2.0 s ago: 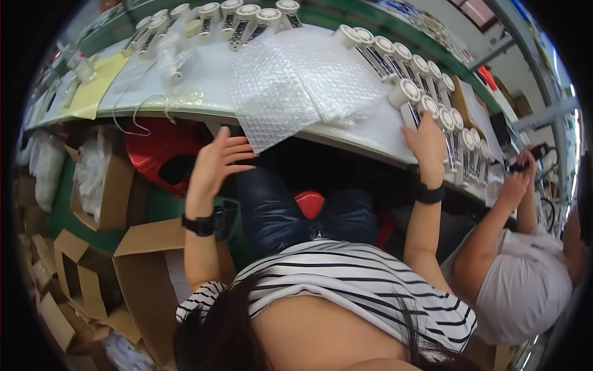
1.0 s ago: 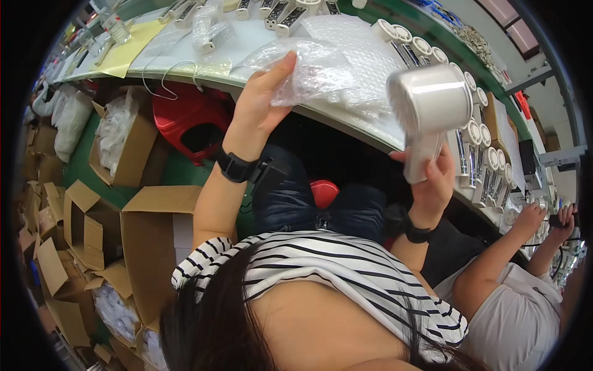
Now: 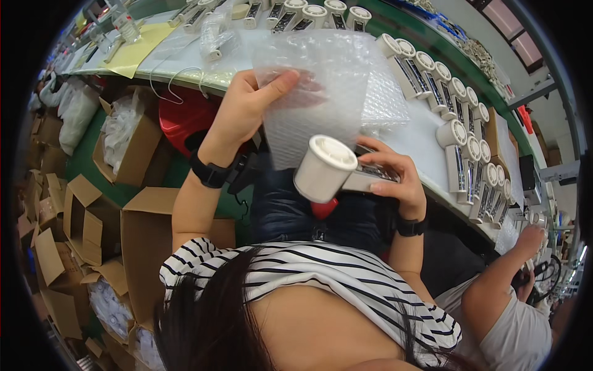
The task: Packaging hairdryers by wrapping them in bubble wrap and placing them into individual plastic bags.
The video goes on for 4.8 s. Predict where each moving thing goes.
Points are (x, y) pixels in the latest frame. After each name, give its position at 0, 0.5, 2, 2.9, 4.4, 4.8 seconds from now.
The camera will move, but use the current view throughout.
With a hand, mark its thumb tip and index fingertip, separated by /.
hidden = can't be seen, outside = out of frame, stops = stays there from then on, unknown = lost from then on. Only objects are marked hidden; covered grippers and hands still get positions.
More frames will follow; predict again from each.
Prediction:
white hairdryer: (338, 172) (383, 129) (316, 158) (322, 120) (361, 121) (364, 119)
bubble wrap bag: (313, 93) (305, 125) (309, 90) (368, 93) (344, 72) (348, 54)
left hand: (294, 90)/(304, 75) (292, 134)/(291, 105) (297, 119)/(290, 96) (331, 97)/(339, 69) (326, 109)/(353, 89) (346, 116)/(386, 89)
right hand: (379, 188)/(364, 156) (410, 175)/(413, 129) (366, 189)/(338, 138) (388, 152)/(342, 104) (396, 152)/(392, 118) (387, 151)/(383, 119)

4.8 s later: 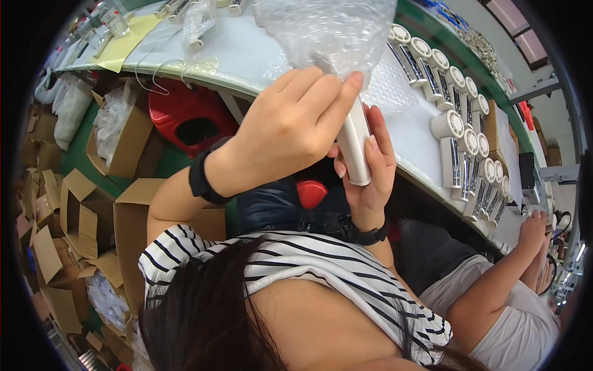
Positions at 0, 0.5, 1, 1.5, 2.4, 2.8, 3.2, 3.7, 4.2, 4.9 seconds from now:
white hairdryer: (350, 107) (357, 105) (359, 104) (341, 98) (219, 179) (202, 171) (188, 170) (126, 178) (179, 231) hidden
bubble wrap bag: (329, 37) (341, 43) (340, 48) (326, 53) (212, 186) (203, 172) (190, 177) (128, 185) (182, 233) hidden
left hand: (324, 104)/(368, 75) (309, 83)/(319, 60) (315, 89)/(312, 79) (305, 94)/(298, 88) (203, 163)/(207, 163) (189, 165)/(183, 162) (178, 165)/(181, 165) (100, 177)/(110, 171) (166, 233)/(167, 235) (202, 226)/(206, 231)
right hand: (372, 142)/(371, 107) (390, 139)/(378, 107) (391, 132)/(382, 104) (367, 143)/(377, 107) (224, 177)/(222, 145) (195, 151)/(205, 156) (194, 145)/(204, 147) (207, 143)/(207, 136) (261, 171)/(262, 166) (280, 193)/(283, 189)

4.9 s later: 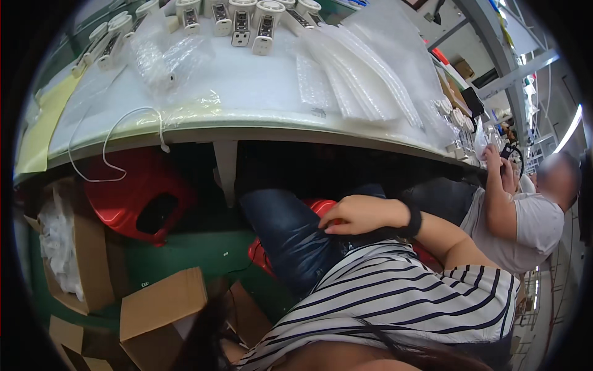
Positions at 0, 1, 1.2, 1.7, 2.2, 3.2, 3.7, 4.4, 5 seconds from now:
white hairdryer: hidden hidden hidden hidden (441, 76) (387, 156) (371, 93) (403, 124) (395, 228)
bubble wrap bag: hidden (431, 77) (338, 79) (314, 90) (313, 107) (298, 228) (300, 177) (324, 188) (354, 215)
left hand: (215, 315)/(221, 317) (415, 91)/(397, 64) (335, 107)/(322, 94) (298, 67)/(307, 72) (327, 89)/(309, 74) (310, 224)/(292, 208) (296, 154)/(275, 158) (328, 219)/(303, 163) (335, 261)/(316, 181)
right hand: (331, 231)/(326, 226) (451, 90)/(427, 81) (443, 78)/(423, 71) (429, 127)/(434, 127) (444, 87)/(445, 90) (429, 159)/(399, 136) (415, 116)/(376, 103) (430, 148)/(386, 129) (428, 210)/(405, 190)

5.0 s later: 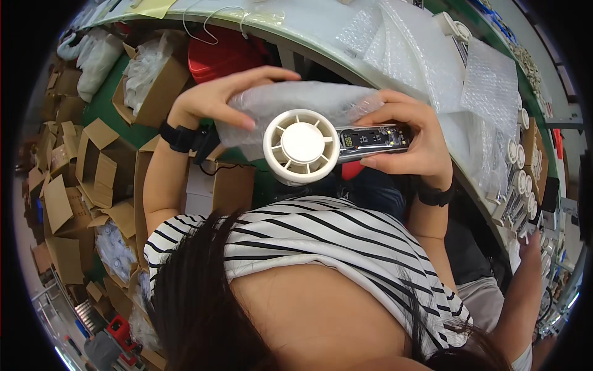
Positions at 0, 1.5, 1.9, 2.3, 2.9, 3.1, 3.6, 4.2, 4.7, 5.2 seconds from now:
white hairdryer: (324, 146) (330, 139) (305, 103) (287, 75) (335, 159) (336, 142) (335, 141) (334, 125) (330, 121) (326, 117)
bubble wrap bag: (292, 102) (316, 106) (268, 90) (280, 115) (308, 114) (313, 112) (311, 106) (318, 102) (317, 103) (312, 100)
left hand: (260, 122)/(297, 78) (340, 86)/(348, 58) (273, 16)/outside (295, 123)/(280, 94) (302, 118)/(302, 112) (308, 123)/(310, 117) (312, 126)/(318, 118) (299, 115)/(294, 105) (296, 104)/(285, 95) (301, 121)/(295, 112)
right hand: (374, 167)/(364, 130) (375, 144)/(368, 114) (347, 122)/(338, 109) (316, 82)/(295, 86) (358, 154)/(350, 156) (358, 151)/(351, 151) (334, 153)/(327, 126) (338, 128)/(328, 110) unknown

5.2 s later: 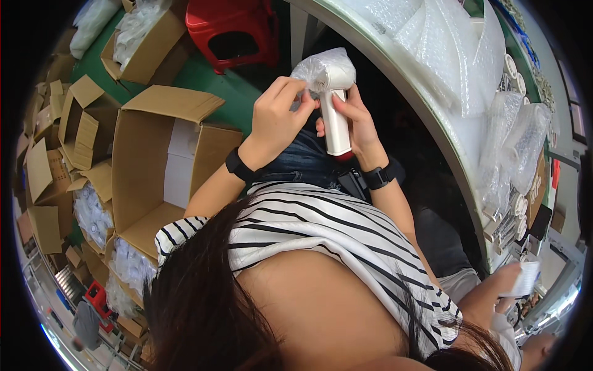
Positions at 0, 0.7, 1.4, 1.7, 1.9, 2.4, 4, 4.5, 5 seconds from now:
white hairdryer: (334, 93) (317, 94) (276, 67) (250, 45) (247, 40) (246, 31) (164, 152) hidden hidden
bubble wrap bag: (322, 71) (308, 71) (270, 85) (257, 70) (252, 66) (256, 51) (165, 151) hidden hidden
left hand: (306, 93)/(300, 82) (305, 99)/(300, 90) (255, 79)/(255, 91) (245, 61)/(240, 67) (233, 52)/(230, 57) (232, 46)/(228, 53) (153, 156)/(159, 163) (224, 163)/(223, 162) (174, 95)/(171, 98)
right hand: (333, 99)/(333, 82) (320, 93)/(316, 83) (286, 63)/(295, 75) (263, 50)/(274, 50) (260, 50)/(266, 49) (251, 35)/(248, 13) (302, 100)/(299, 98) (319, 120)/(319, 114) (542, 183)/(557, 190)

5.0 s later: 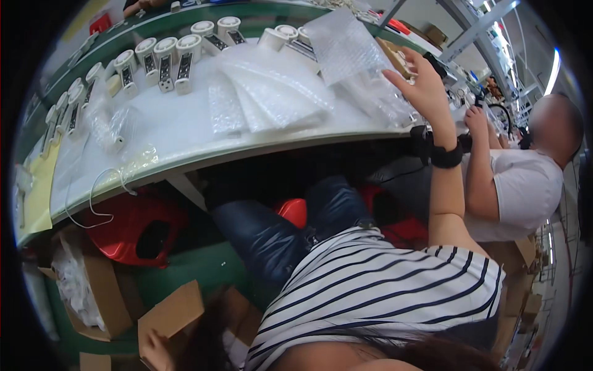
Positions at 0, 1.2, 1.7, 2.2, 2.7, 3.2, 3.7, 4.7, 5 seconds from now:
white hairdryer: hidden (258, 51) (239, 2) (271, 256) (238, 238) (239, 241) (221, 228) (211, 211) (207, 233)
bubble wrap bag: (345, 46) (164, 172) (187, 188) (215, 288) (184, 271) (229, 258) (194, 244) (176, 199) (169, 227)
left hand: (166, 334)/(166, 338) (178, 179)/(161, 165) (181, 227)/(162, 201) (210, 288)/(210, 265) (172, 253)/(158, 234) (209, 258)/(210, 249) (203, 250)/(196, 249) (217, 234)/(213, 226) (216, 247)/(211, 244)
right hand: (392, 65)/(402, 49) (267, 57)/(267, 50) (249, 19)/outside (299, 228)/(211, 224) (274, 224)/(230, 215) (263, 248)/(237, 240) (244, 238)/(233, 215) (225, 219)/(210, 190) (236, 236)/(206, 199)

